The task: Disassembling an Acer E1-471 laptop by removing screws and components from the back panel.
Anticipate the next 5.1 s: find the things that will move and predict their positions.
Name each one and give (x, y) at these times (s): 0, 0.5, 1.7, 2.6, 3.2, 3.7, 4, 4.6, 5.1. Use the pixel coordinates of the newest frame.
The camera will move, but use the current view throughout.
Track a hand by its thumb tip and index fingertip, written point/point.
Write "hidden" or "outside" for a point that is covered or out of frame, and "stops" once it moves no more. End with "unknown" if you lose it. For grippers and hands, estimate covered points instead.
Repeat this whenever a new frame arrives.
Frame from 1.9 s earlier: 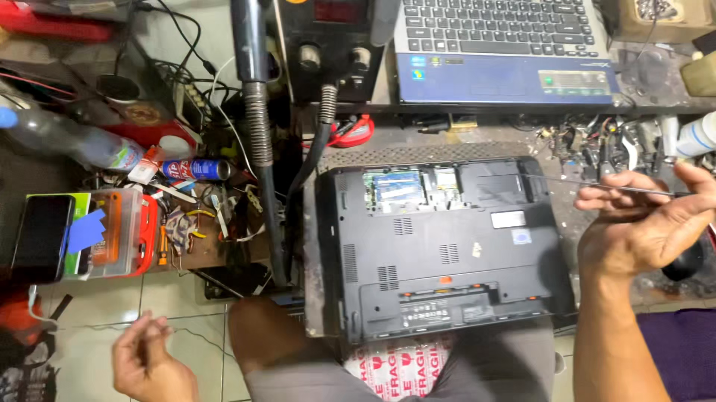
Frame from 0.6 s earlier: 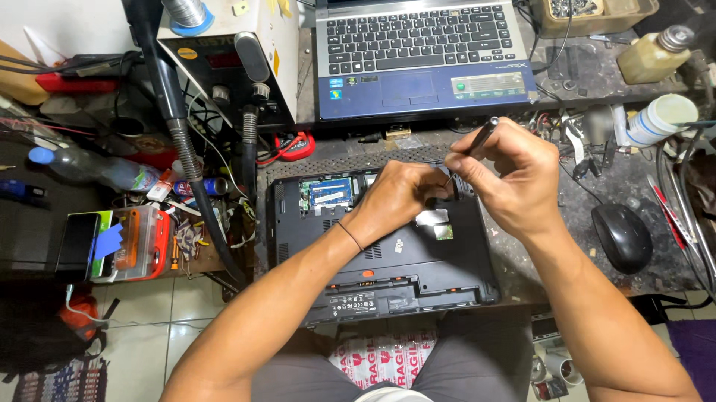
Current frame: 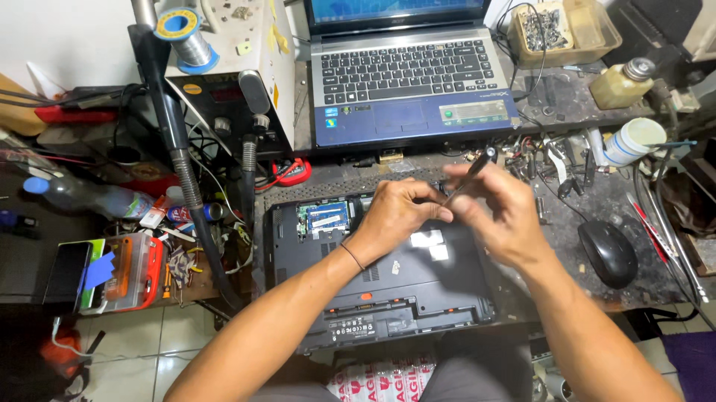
long black screwdriver: (465, 181) (460, 178) (703, 211) (457, 231) (423, 233) (424, 231) (416, 231) (420, 244) (416, 239)
left hand: (451, 213)/(447, 208) (439, 222)/(441, 195) (494, 217)/(502, 232) (422, 258)/(431, 255) (410, 263)/(421, 257) (409, 262)/(417, 262) (410, 258)/(417, 262) (414, 262)/(407, 262) (417, 269)/(420, 270)
right hand: (453, 198)/(449, 170) (441, 197)/(440, 190) (688, 209)/(648, 222) (431, 242)/(422, 249) (409, 243)/(400, 250) (410, 235)/(411, 239) (422, 227)/(399, 233) (417, 251)/(399, 235) (421, 241)/(396, 243)

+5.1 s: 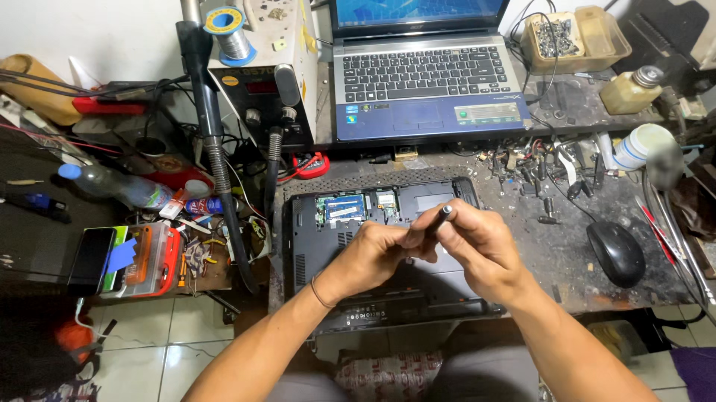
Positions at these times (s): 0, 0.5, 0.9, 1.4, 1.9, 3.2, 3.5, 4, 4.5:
long black screwdriver: (432, 227) (432, 221) (438, 228) (427, 236) (452, 220) (519, 233) (516, 228) (503, 231) (544, 250)
left hand: (431, 258)/(433, 259) (431, 253)/(417, 240) (403, 261)/(405, 233) (401, 268)/(403, 250) (415, 260)/(415, 257) (418, 266)/(425, 237) (397, 324)/(398, 256) (397, 322)/(398, 259) (390, 308)/(395, 255)
right hand: (439, 225)/(414, 227) (417, 237)/(424, 225) (410, 246)/(411, 243) (405, 248)/(412, 240) (441, 228)/(431, 230) (496, 263)/(490, 251) (501, 255)/(495, 253) (497, 256)/(499, 249) (515, 252)/(515, 246)

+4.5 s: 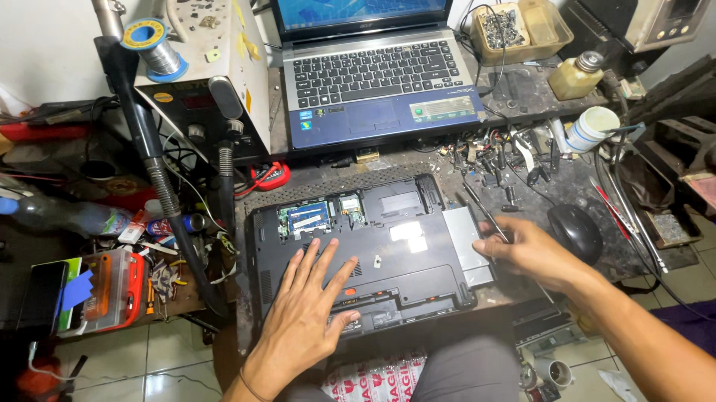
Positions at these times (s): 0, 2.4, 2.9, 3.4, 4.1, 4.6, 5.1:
long black screwdriver: (503, 238) hidden hidden (446, 173) (446, 168) (470, 206) (480, 212)
silver optical disc drive: (468, 246) (267, 368) (265, 367) hidden hidden hidden hidden
left hand: (357, 314)/(356, 260) (265, 383)/(261, 385) (269, 386)/(272, 384) outside/(178, 397) (293, 209)/(298, 200) (266, 218)/(274, 222) (274, 206)/(268, 215)

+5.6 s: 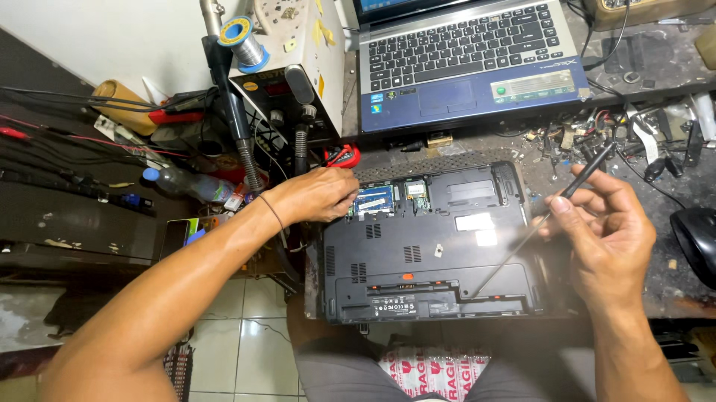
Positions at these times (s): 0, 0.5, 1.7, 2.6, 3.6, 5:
long black screwdriver: (548, 212) (548, 212) (558, 227) (576, 234) (564, 234) (445, 120)
left hand: (351, 196)/(340, 201) (349, 195)/(341, 199) (415, 201)/(414, 200) (399, 192)/(409, 199) (406, 193)/(409, 201) (436, 161)/(433, 160)
right hand: (556, 200)/(575, 172) (555, 202)/(573, 170) (567, 216)/(584, 183) (582, 227)/(599, 192) (569, 227)/(586, 195) (440, 123)/(449, 61)

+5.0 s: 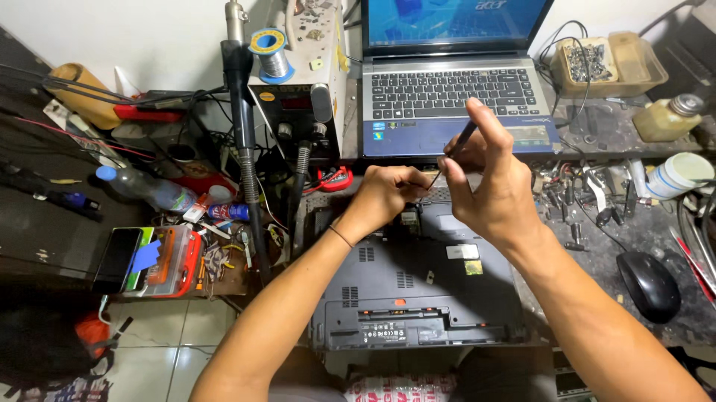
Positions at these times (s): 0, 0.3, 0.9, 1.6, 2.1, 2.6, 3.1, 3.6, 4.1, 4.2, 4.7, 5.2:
long black screwdriver: (450, 156) (418, 159) (373, 159) (362, 168) (351, 162) (361, 153) (365, 158) (357, 157) (360, 154) (361, 151) (337, 160) (316, 170)
left hand: (429, 193)/(427, 191) (390, 193)/(396, 193) (360, 190)/(363, 188) (356, 196)/(359, 196) (362, 182)/(366, 181) (375, 189)/(368, 177) (370, 183)/(355, 191) (334, 205)/(339, 189) (352, 210)/(352, 193) (358, 206)/(361, 191) (308, 188)/(316, 183) (315, 193)/(320, 188)
right hand: (451, 159)/(475, 107) (413, 165)/(440, 117) (366, 165)/(376, 120) (338, 155)/(354, 138) (358, 137)/(339, 137) (355, 158)/(357, 156) (346, 177)/(355, 173) (348, 177)/(350, 165) (352, 168)/(344, 152) (353, 167)/(347, 143) (326, 154)/(325, 158) (295, 169)/(317, 162)

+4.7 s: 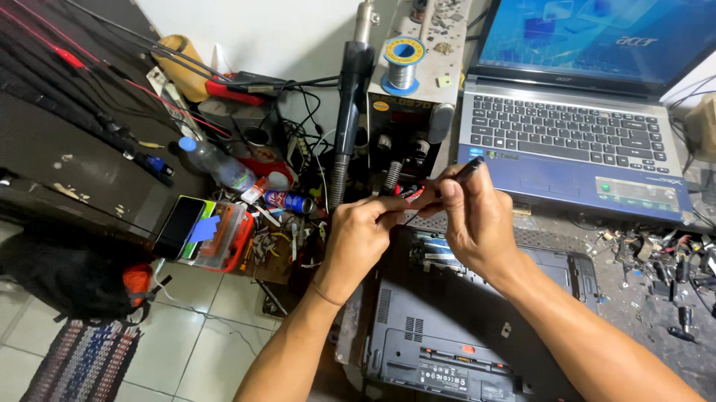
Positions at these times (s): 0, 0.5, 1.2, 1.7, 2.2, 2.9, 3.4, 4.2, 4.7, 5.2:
long black screwdriver: (445, 189) (414, 192) (404, 186) (414, 188) (407, 188) (398, 186) (403, 180) (459, 192) (425, 221) (403, 234)
left hand: (399, 209)/(411, 206) (404, 215)/(409, 210) (400, 213)/(401, 208) (405, 210)/(404, 207) (399, 211)/(402, 213) (398, 208)/(401, 209) (381, 212)/(397, 216) (397, 237)/(401, 236) (378, 244)/(391, 241) (394, 258)/(395, 252)
right hand: (444, 184)/(436, 185) (396, 189)/(422, 186) (394, 194)/(396, 182) (394, 200)/(401, 193) (390, 206)/(403, 204) (387, 193)/(394, 187) (395, 191)/(394, 175) (457, 199)/(447, 162) (421, 224)/(408, 218) (382, 239)/(401, 236)

